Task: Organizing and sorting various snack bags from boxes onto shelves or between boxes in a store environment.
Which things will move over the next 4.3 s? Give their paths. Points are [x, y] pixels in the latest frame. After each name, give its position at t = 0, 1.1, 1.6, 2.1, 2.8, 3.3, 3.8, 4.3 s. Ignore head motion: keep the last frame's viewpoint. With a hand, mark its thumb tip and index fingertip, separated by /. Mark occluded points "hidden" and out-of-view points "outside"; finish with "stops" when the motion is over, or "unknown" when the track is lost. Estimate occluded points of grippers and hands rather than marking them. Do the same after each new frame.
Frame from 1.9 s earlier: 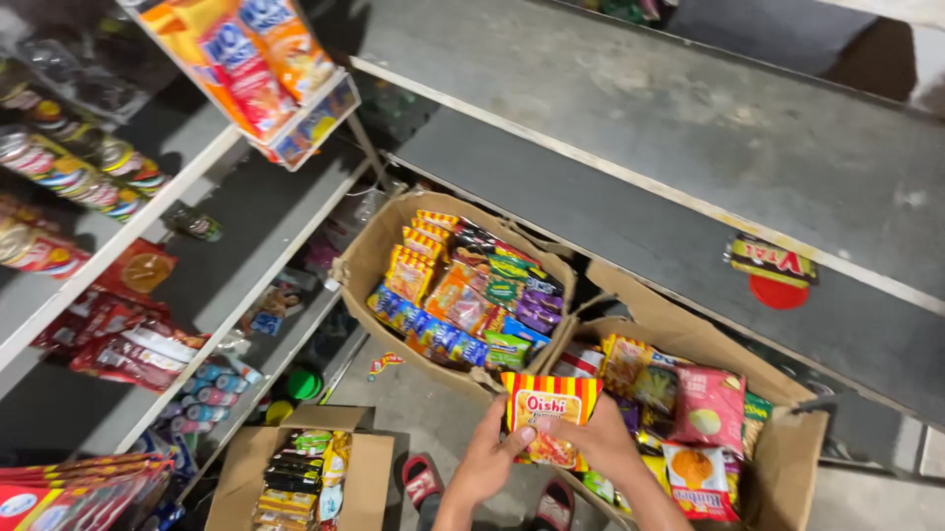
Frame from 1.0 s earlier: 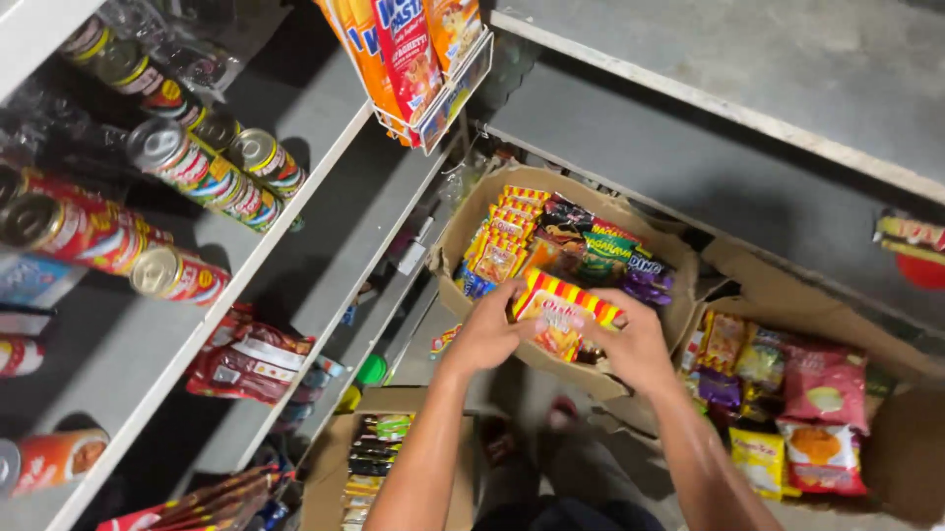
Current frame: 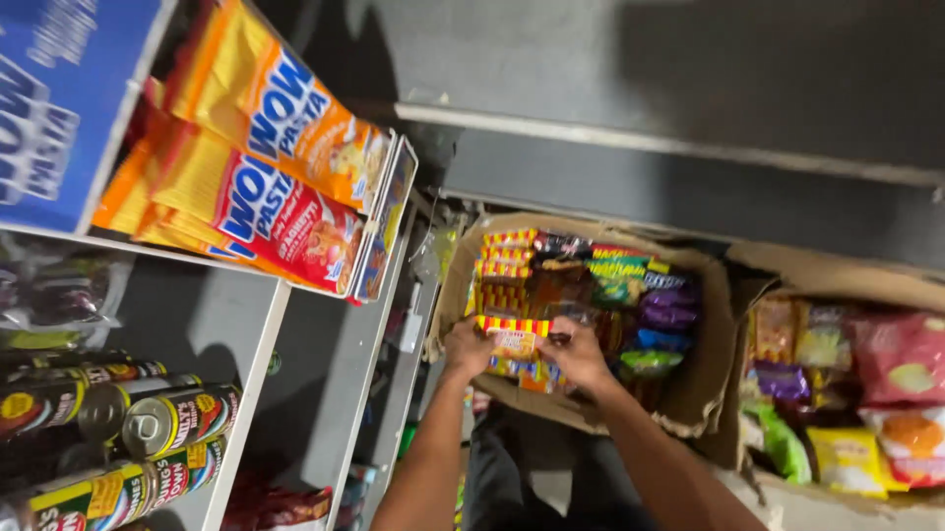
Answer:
red and yellow striped Oishi snack bag: [512, 339] [504, 329] [484, 320] stops
left hand: [497, 337]/[487, 320] [487, 328]/[468, 317] [537, 345]/[532, 345] [609, 389]/[601, 379] [811, 460]/[800, 452] outside [831, 478]/[829, 480] [789, 411]/[787, 414]
right hand: [537, 336]/[541, 331] [505, 345]/[530, 326] [568, 373]/[568, 366] [626, 394]/[615, 391] [842, 493]/[821, 478] outside [939, 525]/[914, 515] [855, 441]/[856, 419]

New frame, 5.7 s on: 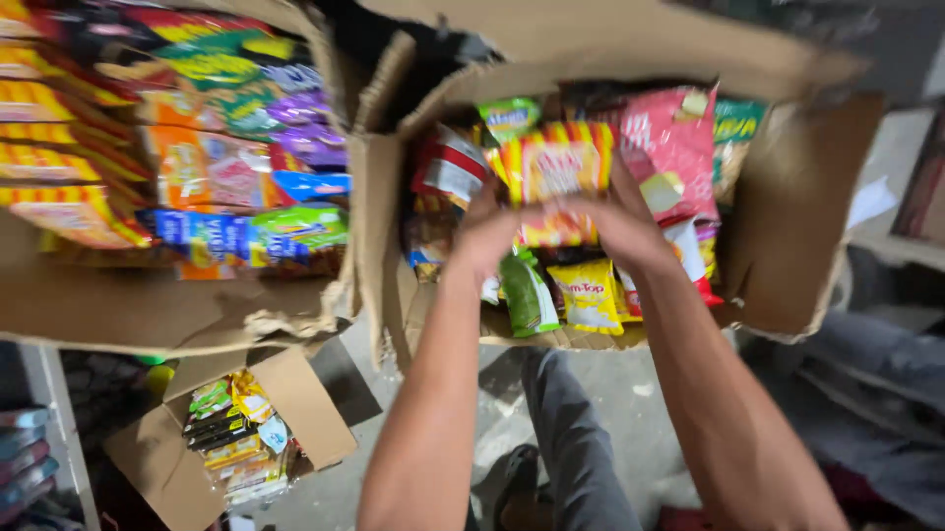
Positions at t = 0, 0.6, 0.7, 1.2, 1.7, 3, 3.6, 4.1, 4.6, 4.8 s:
red and yellow striped Oishi snack bag: [517, 184] [223, 471] outside outside outside outside outside outside [12, 182] [45, 174]
red and yellow striped Oishi snack bag: [561, 183] [352, 486] outside outside outside outside outside outside outside outside
left hand: [553, 205]/[528, 162] outside/[182, 455] outside outside outside outside outside outside outside outside
right hand: [559, 207]/[576, 148] outside/[319, 424] outside unknown

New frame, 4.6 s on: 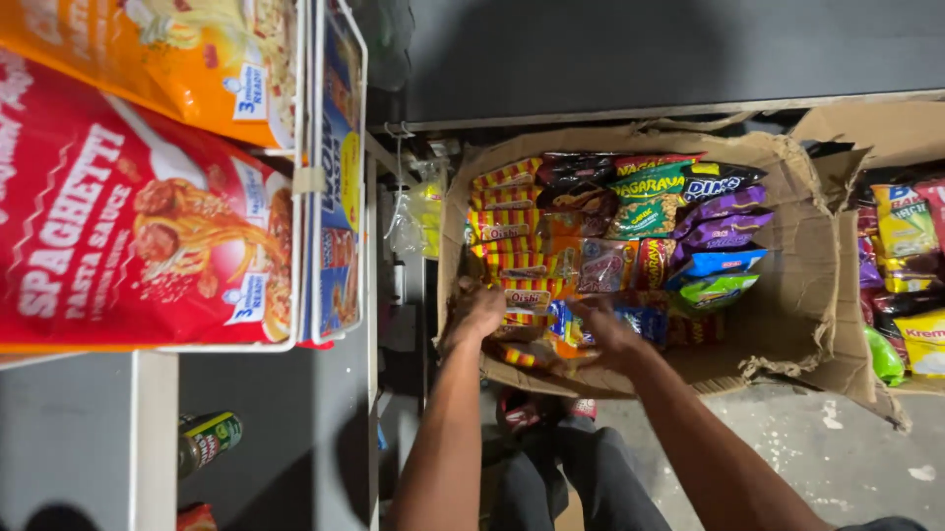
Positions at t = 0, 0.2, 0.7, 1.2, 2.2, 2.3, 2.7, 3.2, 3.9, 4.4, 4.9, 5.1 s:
red and yellow striped Oishi snack bag: [524, 295] [529, 291] [516, 285] [512, 286] [477, 309] stops
red and yellow striped Oishi snack bag: [517, 354] [517, 354] [527, 342] [536, 331] [480, 336] stops
lime green snack bag: [883, 355] [883, 355] [883, 355] [883, 355] [883, 355] [883, 355] [883, 355] [883, 355] [883, 355] [883, 355] [883, 355] [805, 309]
left hand: [495, 291]/[472, 280] [502, 274]/[487, 281] [526, 294]/[465, 267] [512, 335]/[501, 273] [788, 431]/[793, 357] [717, 398]/[715, 337] [762, 426]/[742, 414] outside outside outside [776, 344]/[760, 339] [757, 327]/[731, 313]
right hand: [569, 302]/[575, 305] [546, 303]/[557, 305] [516, 297]/[528, 296] [543, 288]/[533, 297] [724, 355]/[655, 328] [813, 370]/[691, 366] outside outside outside outside [875, 334]/[856, 324] [795, 341]/[803, 309]

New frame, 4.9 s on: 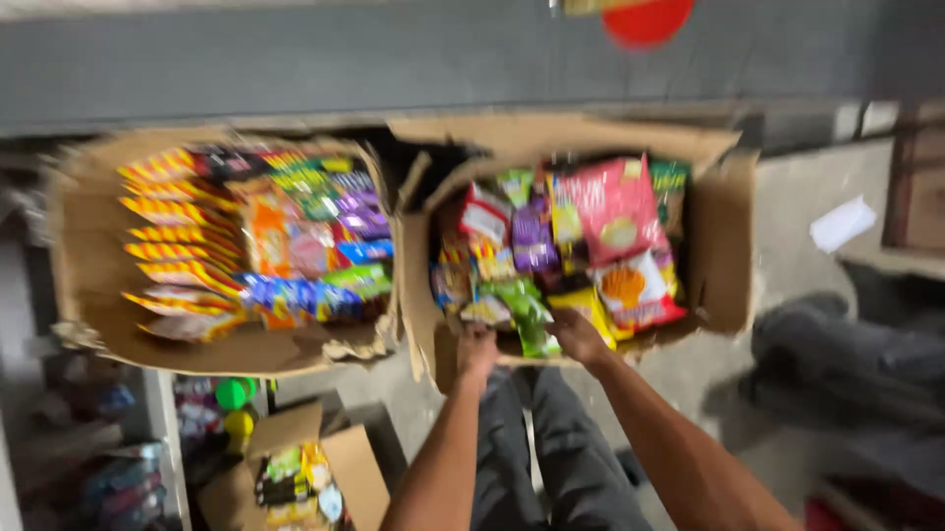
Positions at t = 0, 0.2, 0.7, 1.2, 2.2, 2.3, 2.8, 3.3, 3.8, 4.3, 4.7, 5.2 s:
lime green snack bag: [530, 317] [513, 304] [513, 309] [523, 381] [210, 405] [214, 392] [318, 310] [359, 293] [363, 312] [337, 320] stops
left hand: [493, 337]/[484, 331] [492, 317]/[480, 301] [497, 313]/[490, 299] [502, 397]/[460, 323] [175, 418]/[171, 402] [190, 391]/[198, 379] [294, 286]/[312, 282] [346, 279]/[352, 271] [331, 300]/[335, 284] [225, 411]/[227, 397] [188, 387]/[192, 356] [178, 262]/[214, 258]
right hand: [551, 332]/[549, 320] [518, 332]/[533, 300] [517, 315]/[519, 299] [539, 341]/[537, 344] [248, 403]/[289, 379] [253, 387]/[281, 367] [338, 310]/[331, 300] [353, 282]/[373, 289] [320, 338]/[332, 332] [322, 358]/[333, 353] [195, 323]/[224, 302] [181, 215]/[215, 211]

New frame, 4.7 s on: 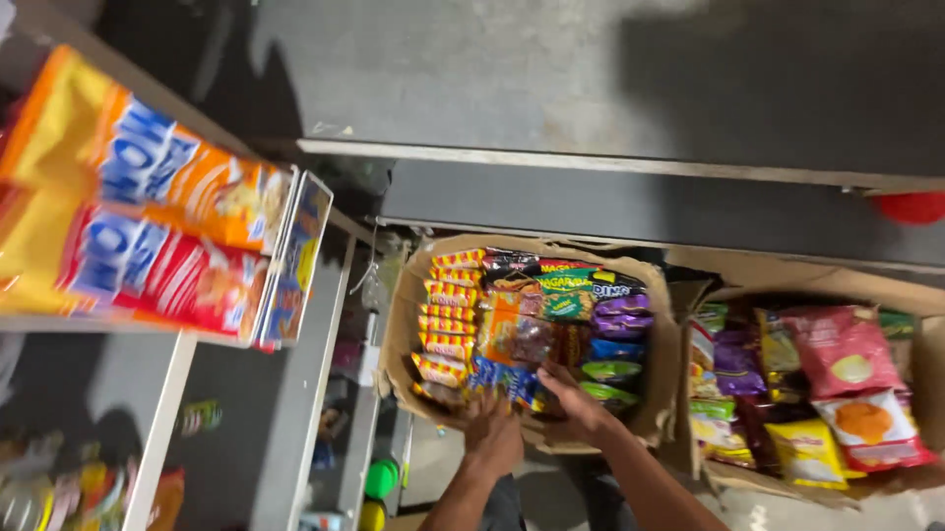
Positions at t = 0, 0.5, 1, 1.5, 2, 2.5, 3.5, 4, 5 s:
left hand: [513, 423]/[514, 398] [490, 321]/[498, 324] [489, 325]/[502, 329] [469, 336]/[486, 326] [494, 367]/[501, 352] [553, 420]/[534, 387] [785, 525]/[753, 462] [850, 518]/[851, 499] outside
right hand: [544, 370]/[541, 360] [498, 287]/[499, 289] [484, 282]/[473, 298] [502, 295]/[485, 305] [554, 357]/[530, 363] [635, 401]/[594, 410] outside outside outside

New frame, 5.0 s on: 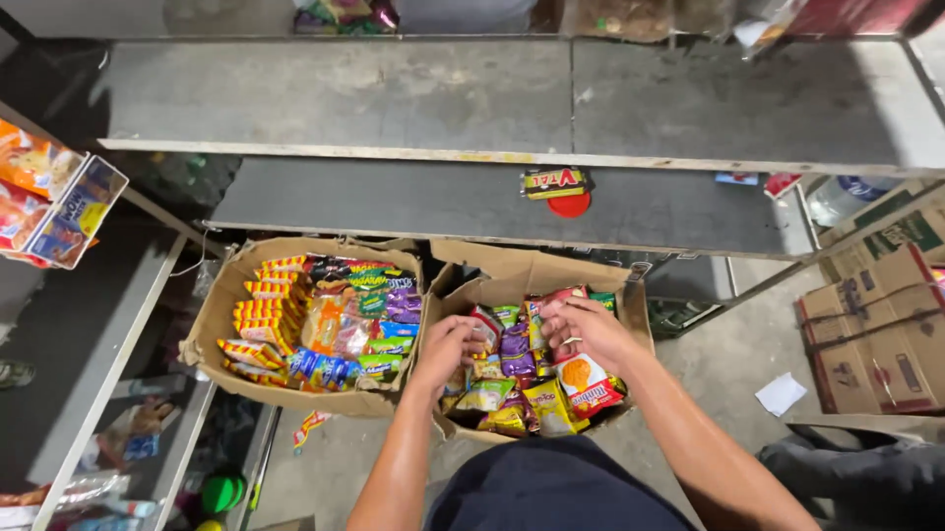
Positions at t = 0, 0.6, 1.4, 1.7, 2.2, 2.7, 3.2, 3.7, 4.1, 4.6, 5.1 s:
red and yellow striped Oishi snack bag: [251, 354] [251, 354] [251, 354] [251, 354] [251, 354] [251, 354] [251, 354] [251, 354] [251, 354] [267, 345] [268, 345]
red and yellow striped Oishi snack bag: hidden hidden [457, 350] [464, 349] [484, 362] [383, 385] [310, 380] [283, 347] [265, 348] [246, 361] [246, 372]
left hand: [470, 326]/[479, 327] [429, 367]/[426, 357] [454, 365]/[445, 359] [470, 365]/[467, 373] [475, 375]/[476, 367] [372, 386]/[363, 367] [301, 372]/[303, 362] [262, 343]/[261, 331] [241, 350]/[247, 340] [249, 350]/[254, 353] [243, 344]/[247, 349]
right hand: [557, 307]/[544, 315] [489, 366]/[483, 368] [474, 363]/[475, 338] [476, 362]/[475, 363] [489, 361]/[487, 352] [384, 394]/[391, 372] [304, 381]/[315, 365] [293, 356]/[300, 339] [255, 357]/[278, 344] [244, 373]/[262, 352] [243, 376]/[254, 366]

